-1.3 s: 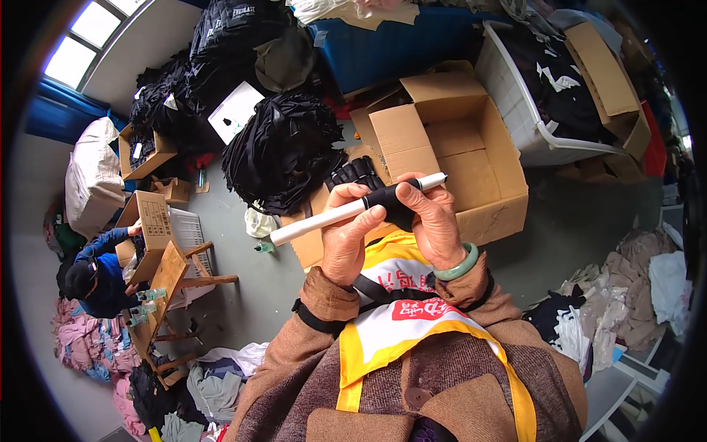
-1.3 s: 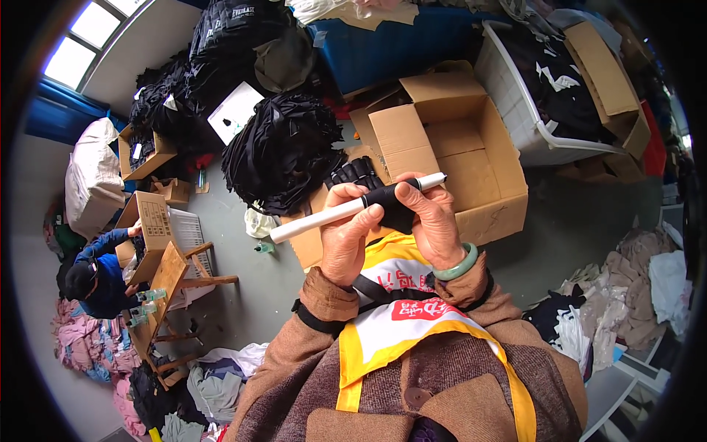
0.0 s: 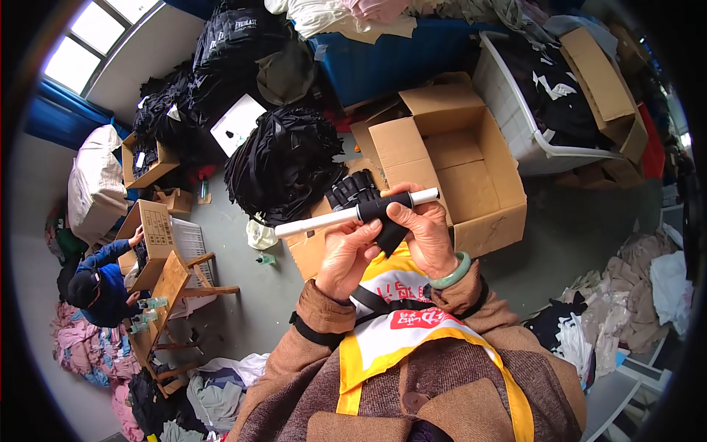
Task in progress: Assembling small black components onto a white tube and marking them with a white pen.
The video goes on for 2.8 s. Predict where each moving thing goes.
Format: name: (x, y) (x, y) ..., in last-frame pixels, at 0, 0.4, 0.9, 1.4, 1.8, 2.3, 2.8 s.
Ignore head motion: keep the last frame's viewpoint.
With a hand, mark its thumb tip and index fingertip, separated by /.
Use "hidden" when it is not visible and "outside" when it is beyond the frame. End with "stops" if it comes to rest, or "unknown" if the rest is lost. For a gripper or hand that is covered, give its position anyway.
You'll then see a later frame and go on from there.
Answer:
left hand: (374, 225)/(373, 215) (374, 215)/(372, 203) (370, 212)/(361, 196) (372, 212)/(365, 194) (366, 214)/(359, 199) (367, 214)/(357, 199) (368, 223)/(359, 206)

